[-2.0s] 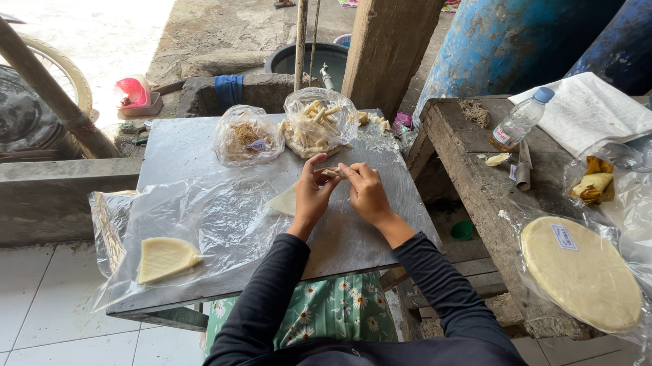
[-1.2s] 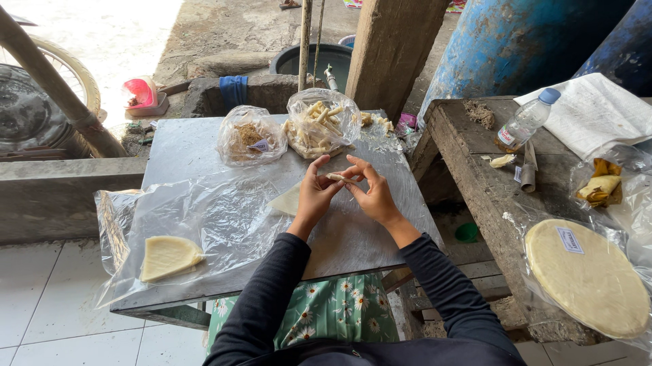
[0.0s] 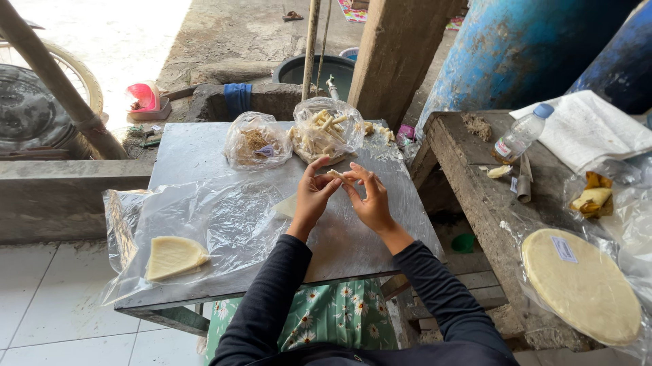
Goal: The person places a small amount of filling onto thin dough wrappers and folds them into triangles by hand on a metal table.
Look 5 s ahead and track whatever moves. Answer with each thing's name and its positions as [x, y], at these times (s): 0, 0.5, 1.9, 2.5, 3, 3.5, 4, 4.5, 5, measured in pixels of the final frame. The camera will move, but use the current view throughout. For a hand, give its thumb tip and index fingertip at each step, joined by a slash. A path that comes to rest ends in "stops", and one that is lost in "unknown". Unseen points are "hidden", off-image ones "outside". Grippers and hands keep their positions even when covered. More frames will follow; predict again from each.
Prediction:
small rolled dough wrapper: [337, 175] [333, 173] [334, 174] [334, 174] [336, 174] [338, 175] [334, 172] [331, 156] hidden
single triangular dough wrapper: [287, 206] [287, 206] [287, 206] [287, 206] [287, 206] [287, 206] [287, 206] [287, 206] [316, 215]
left hand: [340, 180]/[328, 158] [335, 176]/[325, 156] [335, 176]/[323, 159] [334, 176]/[322, 159] [334, 176]/[323, 159] [334, 176]/[323, 158] [333, 174]/[320, 158] [329, 172]/[309, 154] [295, 196]/[302, 186]
right hand: [344, 185]/[353, 166] [352, 180]/[362, 156] [392, 139]/[381, 129] [354, 183]/[341, 169] [357, 183]/[338, 170] [365, 174]/[350, 154] [359, 180]/[344, 157] [348, 159]/[355, 144] [345, 142]/[352, 123]

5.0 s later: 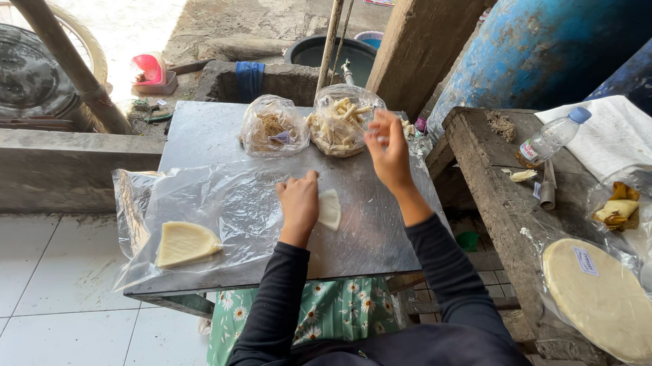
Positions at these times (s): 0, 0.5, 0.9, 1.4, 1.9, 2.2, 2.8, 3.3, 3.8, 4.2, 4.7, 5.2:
single triangular dough wrapper: [328, 208] [324, 212] [351, 210] [358, 214] [358, 214] [358, 214] [358, 214] [358, 214] [358, 214] [358, 214] [358, 214] hidden
left hand: [308, 188]/[315, 178] [306, 204]/[302, 184] [340, 222]/[333, 197] [349, 231]/[360, 218] [350, 236]/[361, 223] [350, 236]/[358, 225] [353, 238]/[359, 229] [352, 236]/[359, 227] [351, 238]/[357, 226] [353, 244]/[354, 235] [351, 241]/[356, 227] [353, 238]/[356, 227]
right hand: [366, 135]/[375, 115] [328, 199]/[323, 175] [362, 204]/[365, 186] [420, 139]/[407, 123] [411, 148]/[398, 132] [377, 207]/[355, 201] [370, 193]/[357, 187] [373, 189]/[354, 186] [292, 130]/[284, 121] [275, 138]/[270, 128] [290, 122]/[287, 120] [292, 126]/[282, 117]

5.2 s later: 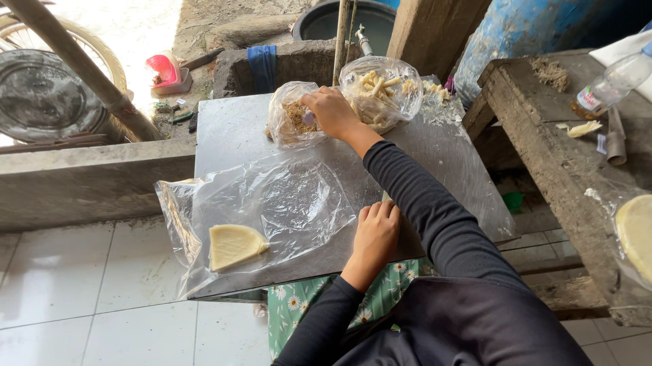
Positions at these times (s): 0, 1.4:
right hand: [314, 112]/[303, 103] [319, 117]/[321, 106]

